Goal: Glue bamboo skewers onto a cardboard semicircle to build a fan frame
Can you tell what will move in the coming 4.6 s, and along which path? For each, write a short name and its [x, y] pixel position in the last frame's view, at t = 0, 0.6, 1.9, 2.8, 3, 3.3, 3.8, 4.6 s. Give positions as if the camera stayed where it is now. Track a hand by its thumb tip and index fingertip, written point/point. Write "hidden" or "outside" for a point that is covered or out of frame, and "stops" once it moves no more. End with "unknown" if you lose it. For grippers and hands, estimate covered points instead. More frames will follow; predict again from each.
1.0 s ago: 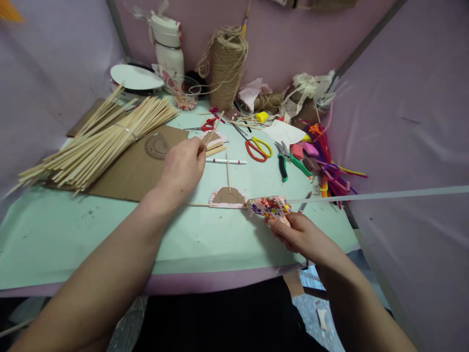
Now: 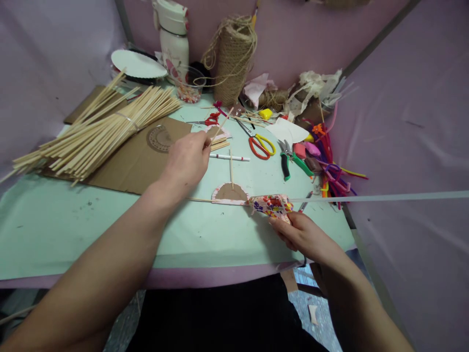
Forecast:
floral hot glue gun: [272, 206] [274, 206] [293, 195] [306, 184] [307, 186] [311, 189] stops
bamboo skewer: [219, 129] [219, 130] [237, 145] [240, 154] [236, 163] [267, 195] [261, 202] [259, 203]
left hand: [207, 147]/[211, 149] [207, 147]/[211, 149] [225, 153]/[226, 155] [234, 161]/[234, 164] [239, 167]/[240, 169] [261, 196]/[258, 195] [241, 231]/[240, 209] [243, 232]/[239, 209]
right hand: [269, 216]/[284, 233] [271, 217]/[288, 237] [292, 206]/[287, 201] [310, 195]/[311, 182] [314, 190]/[317, 176] [274, 200]/[269, 191] [281, 205]/[265, 202] [277, 205]/[262, 202]

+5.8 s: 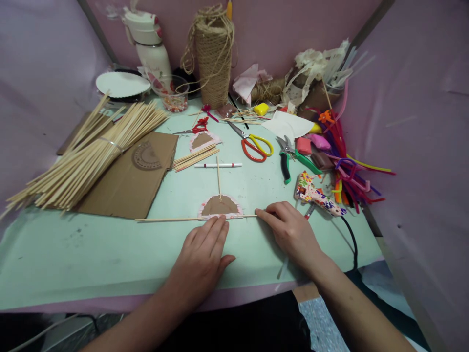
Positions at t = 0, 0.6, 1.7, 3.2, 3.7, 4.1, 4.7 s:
left hand: [232, 251]/[227, 224] [232, 251]/[228, 225] [229, 249]/[231, 225] [230, 249]/[231, 228] [235, 246]/[229, 220] [237, 244]/[231, 219] [238, 242]/[230, 218]
right hand: [269, 216]/[256, 212] [256, 220]/[245, 215] stops

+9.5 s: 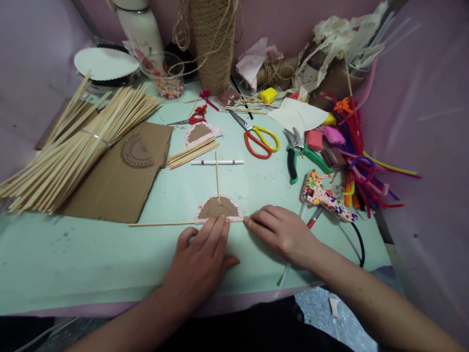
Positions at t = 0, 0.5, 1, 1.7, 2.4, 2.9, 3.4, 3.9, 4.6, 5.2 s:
bamboo skewer: [243, 218] [242, 219] [249, 220] [258, 219] stops
left hand: [235, 248]/[228, 223] [234, 248]/[229, 223] [234, 249]/[229, 223] [220, 280]/[232, 277] [222, 243]/[230, 233] [230, 224]/[229, 225] [232, 225]/[231, 226] [231, 224]/[231, 224] [230, 224]/[233, 223] [233, 226]/[237, 224]
right hand: [254, 229]/[246, 221] [254, 229]/[246, 222] [266, 225]/[251, 213] [281, 227]/[267, 220] [261, 227]/[250, 218] [251, 220]/[248, 218] stops

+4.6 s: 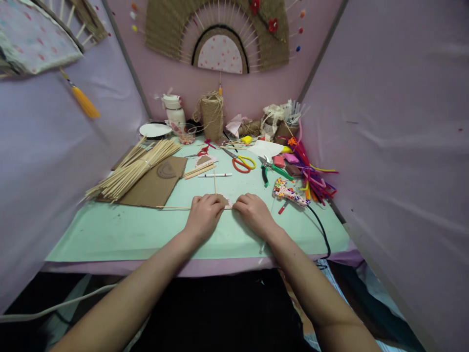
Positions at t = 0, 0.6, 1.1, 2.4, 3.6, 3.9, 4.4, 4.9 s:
floral hot glue gun: [288, 193] [288, 193] [284, 191] [302, 188] [260, 201] [252, 204] [248, 204] [246, 204]
left hand: [223, 207]/[225, 210] [224, 207]/[227, 208] [222, 207]/[226, 209] [197, 170]/[197, 171] [218, 178]/[215, 180] [219, 186]/[216, 189] stops
right hand: [237, 207]/[234, 209] [237, 208]/[233, 207] [286, 198]/[290, 188] [302, 197]/[296, 200] [257, 204]/[268, 224] [249, 206]/[261, 226] [244, 206]/[256, 225] [242, 206]/[255, 223]

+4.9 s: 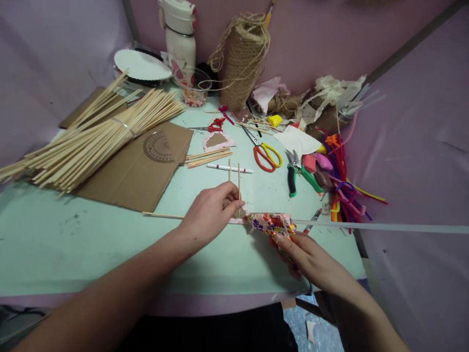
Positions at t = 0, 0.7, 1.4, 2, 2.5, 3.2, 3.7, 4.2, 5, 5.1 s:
floral hot glue gun: [273, 226] [272, 226] [275, 226] [277, 226] [277, 225] [288, 225] [277, 224] [272, 237] [268, 247] [268, 246]
bamboo skewer: [239, 187] [239, 187] [240, 187] [240, 187] [240, 187] [253, 181] [249, 178] [242, 181] [238, 179] [238, 179]
left hand: [241, 202]/[238, 204] [240, 202]/[237, 204] [239, 202]/[237, 204] [240, 202]/[237, 204] [239, 201]/[237, 203] [252, 200]/[248, 201] [249, 194]/[246, 195] [244, 195]/[242, 202] [237, 196]/[235, 205] [237, 196]/[235, 205]
right hand: [273, 235]/[283, 257] [272, 235]/[286, 261] [275, 235]/[290, 264] [277, 233]/[292, 262] [275, 233]/[292, 260] [286, 236]/[296, 260] [278, 235]/[293, 260] [274, 247]/[274, 257] [273, 256]/[271, 257] [275, 256]/[273, 259]

